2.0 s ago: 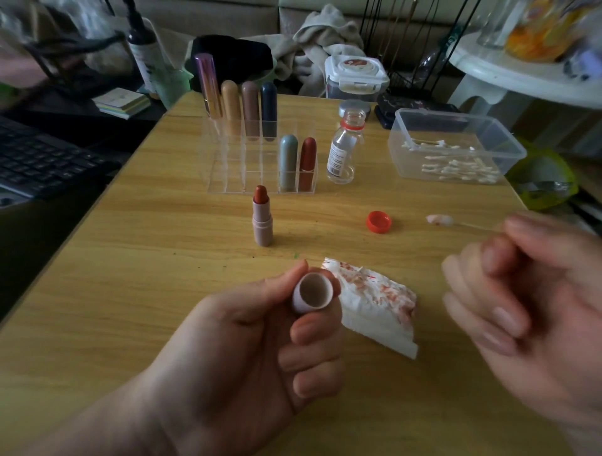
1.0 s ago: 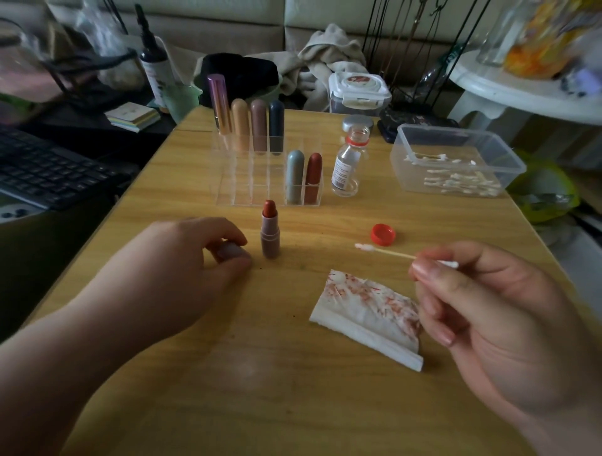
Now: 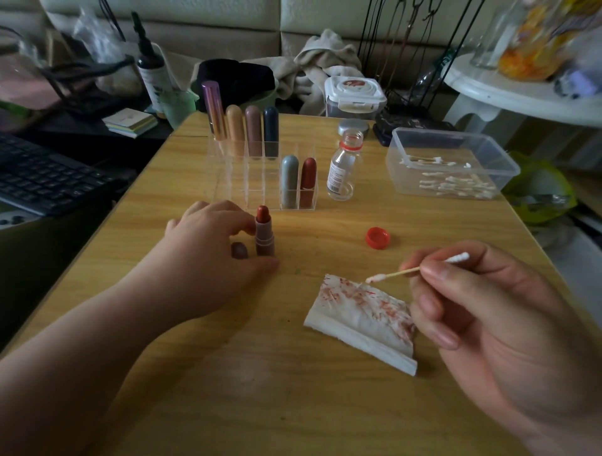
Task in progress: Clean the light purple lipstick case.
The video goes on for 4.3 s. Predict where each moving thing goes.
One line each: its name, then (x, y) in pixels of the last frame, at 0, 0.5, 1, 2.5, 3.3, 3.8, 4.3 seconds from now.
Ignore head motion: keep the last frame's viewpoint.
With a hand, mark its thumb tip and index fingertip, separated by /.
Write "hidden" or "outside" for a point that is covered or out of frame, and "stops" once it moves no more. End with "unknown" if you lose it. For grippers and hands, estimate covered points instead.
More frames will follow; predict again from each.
light purple lipstick tube: (264, 234) (315, 270) (319, 282) (324, 294) (335, 298) (329, 307) (318, 306)
wooden cotton swab: (418, 269) (438, 253) (377, 286) (377, 299) (401, 293) (369, 312) (396, 303)
left hand: (283, 258)/(272, 221) (362, 336)/(360, 323) (364, 332)/(367, 320) (380, 348)/(365, 319) (371, 355)/(355, 314) (382, 384)/(351, 321) (376, 378)/(342, 317)
right hand: (434, 290)/(431, 288) (474, 262)/(465, 256) (399, 304)/(409, 299) (381, 306)/(401, 314) (421, 308)/(439, 313) (384, 315)/(403, 329) (417, 296)/(440, 314)

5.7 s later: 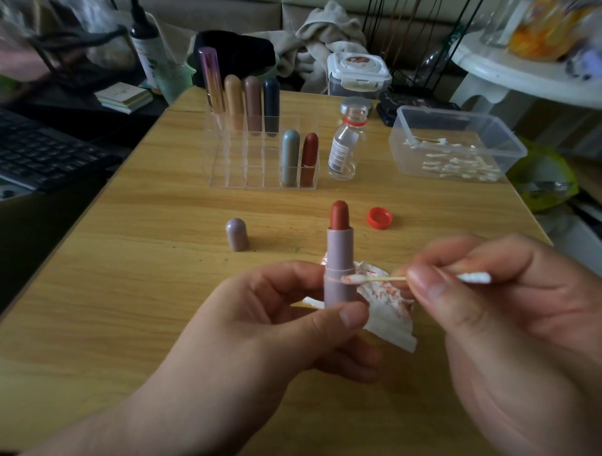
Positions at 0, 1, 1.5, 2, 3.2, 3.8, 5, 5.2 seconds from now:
light purple lipstick tube: (340, 263) (353, 262) (343, 272) (360, 273) (351, 273) (346, 275) (306, 251) (321, 266)
wooden cotton swab: (406, 278) (436, 253) (430, 258) (422, 265) (404, 276) (396, 278) (397, 224) (396, 227)
left hand: (377, 332)/(373, 303) (355, 291)/(385, 281) (384, 331)/(381, 311) (377, 316)/(397, 305) (397, 352)/(380, 308) (397, 342)/(387, 312) (337, 294)/(336, 255) (342, 301)/(345, 270)
right hand: (422, 273)/(460, 292) (458, 269)/(482, 279) unknown

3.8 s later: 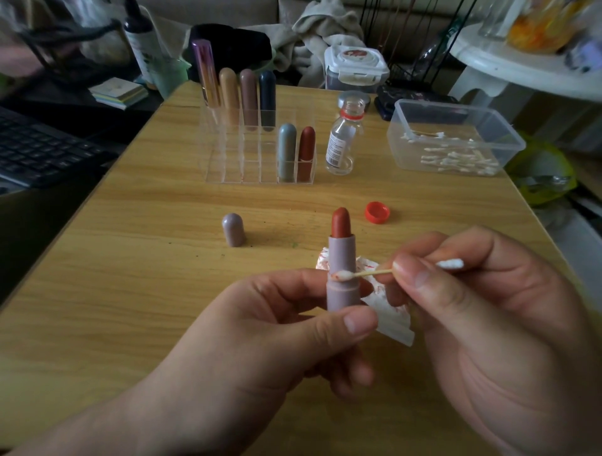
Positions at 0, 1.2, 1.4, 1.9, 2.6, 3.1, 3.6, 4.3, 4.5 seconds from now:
light purple lipstick tube: (342, 269) (302, 245) (318, 260) (316, 263) (293, 261) (278, 259) (295, 259) (340, 248) (333, 243)
wooden cotton swab: (392, 271) (394, 219) (394, 222) (396, 224) (390, 217) stops
stained white tissue: (384, 306) (384, 306) (384, 306) (375, 297) (403, 340) (429, 337) (416, 310) (360, 344) (344, 330)
left hand: (394, 335)/(384, 305) (333, 287)/(332, 249) (339, 296)/(342, 264) (337, 306)/(339, 269) (322, 307)/(323, 271) (316, 313)/(318, 271) (328, 316)/(331, 284) (367, 316)/(368, 289) (360, 310)/(361, 292)
right hand: (408, 276)/(430, 285) (392, 227)/(404, 234) (396, 227)/(407, 234) (392, 231)/(406, 231) (342, 256)/(336, 256) (382, 265)/(343, 268) (370, 257)/(363, 247) (356, 285)/(354, 268) (393, 284)/(333, 271)

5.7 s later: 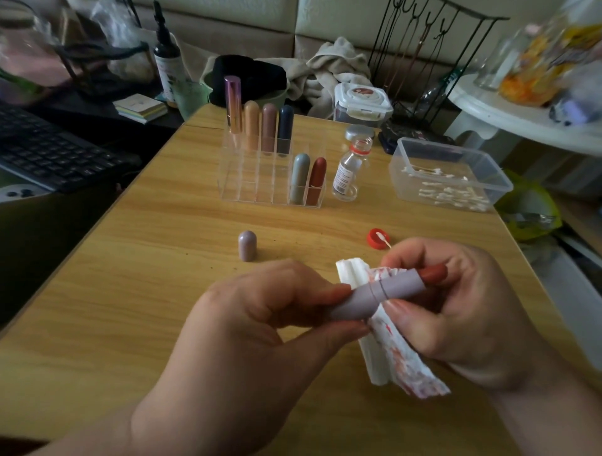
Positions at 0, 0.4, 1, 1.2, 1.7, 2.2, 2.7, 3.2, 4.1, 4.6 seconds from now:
light purple lipstick tube: (384, 292) (387, 279) (389, 295) (388, 292) (385, 293) (376, 290) (368, 290) (379, 299) (363, 311) (360, 311)
stained white tissue: (390, 343) (388, 337) (398, 344) (394, 345) (390, 346) (380, 342) (374, 348) (393, 360) (380, 355) (375, 353)
left hand: (372, 333)/(351, 300) (353, 306)/(365, 311) (368, 340)/(366, 309) (375, 326)/(356, 299) (361, 320)/(349, 290) (355, 316)/(333, 296) (360, 332)/(335, 303) (357, 324)/(353, 336) (371, 353)/(343, 328) (371, 355)/(327, 327)
right hand: (387, 319)/(377, 294) (386, 301)/(379, 283) (396, 321)/(383, 292) (394, 318)/(382, 287) (385, 315)/(378, 285) (378, 319)/(378, 295) (376, 309)/(370, 292) (398, 323)/(384, 291) (375, 333)/(365, 308) (375, 332)/(367, 308)

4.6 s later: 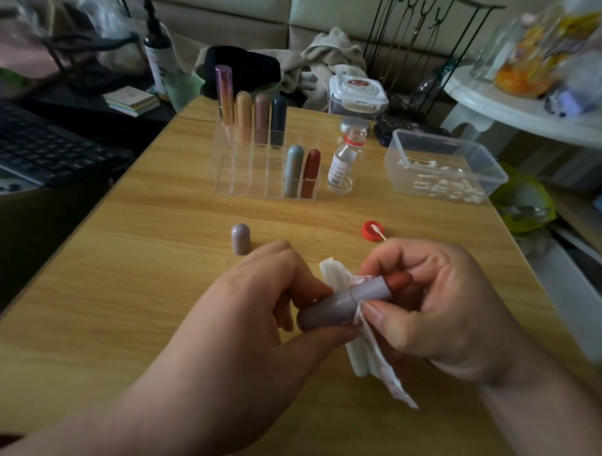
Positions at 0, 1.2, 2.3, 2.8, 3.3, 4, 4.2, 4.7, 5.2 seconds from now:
light purple lipstick tube: (353, 301) (294, 154) (281, 211) (279, 212) stops
light purple lipstick cap: (241, 239) hidden hidden hidden (238, 237) (295, 281) (296, 275) (329, 287) (326, 287)
stained white tissue: (367, 343) (364, 302) (357, 309) (357, 310) (362, 310) (372, 330) (375, 337) (361, 308) (352, 364)
left hand: (364, 345)/(320, 318) (309, 198)/(306, 181) (286, 230)/(279, 205) (288, 233)/(278, 208) (254, 245)/(256, 218) (327, 308)/(323, 297) (327, 281)/(331, 296) (326, 263)/(349, 292) (322, 278)/(338, 290)
right hand: (367, 322)/(359, 298) (368, 278)/(352, 273) (361, 279)/(356, 284) (360, 282)/(355, 286) (359, 284)/(356, 289) (357, 292)/(335, 280) (353, 277)/(346, 275) (360, 292)/(368, 298) (332, 300)/(332, 286)

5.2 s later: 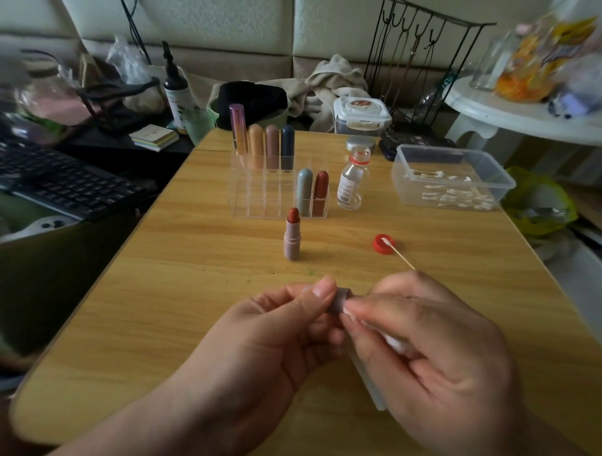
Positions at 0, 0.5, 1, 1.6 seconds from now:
light purple lipstick cap: (340, 300) (327, 301) (335, 307) (342, 316)
stained white tissue: (369, 371) (350, 366) (352, 356) (350, 287)
left hand: (336, 292)/(352, 302) (345, 313)/(339, 289) (344, 305)/(336, 328) (345, 279)/(342, 364)
right hand: (347, 312)/(345, 298) (345, 328)/(380, 313) (350, 326)/(369, 322) (365, 327)/(374, 327)

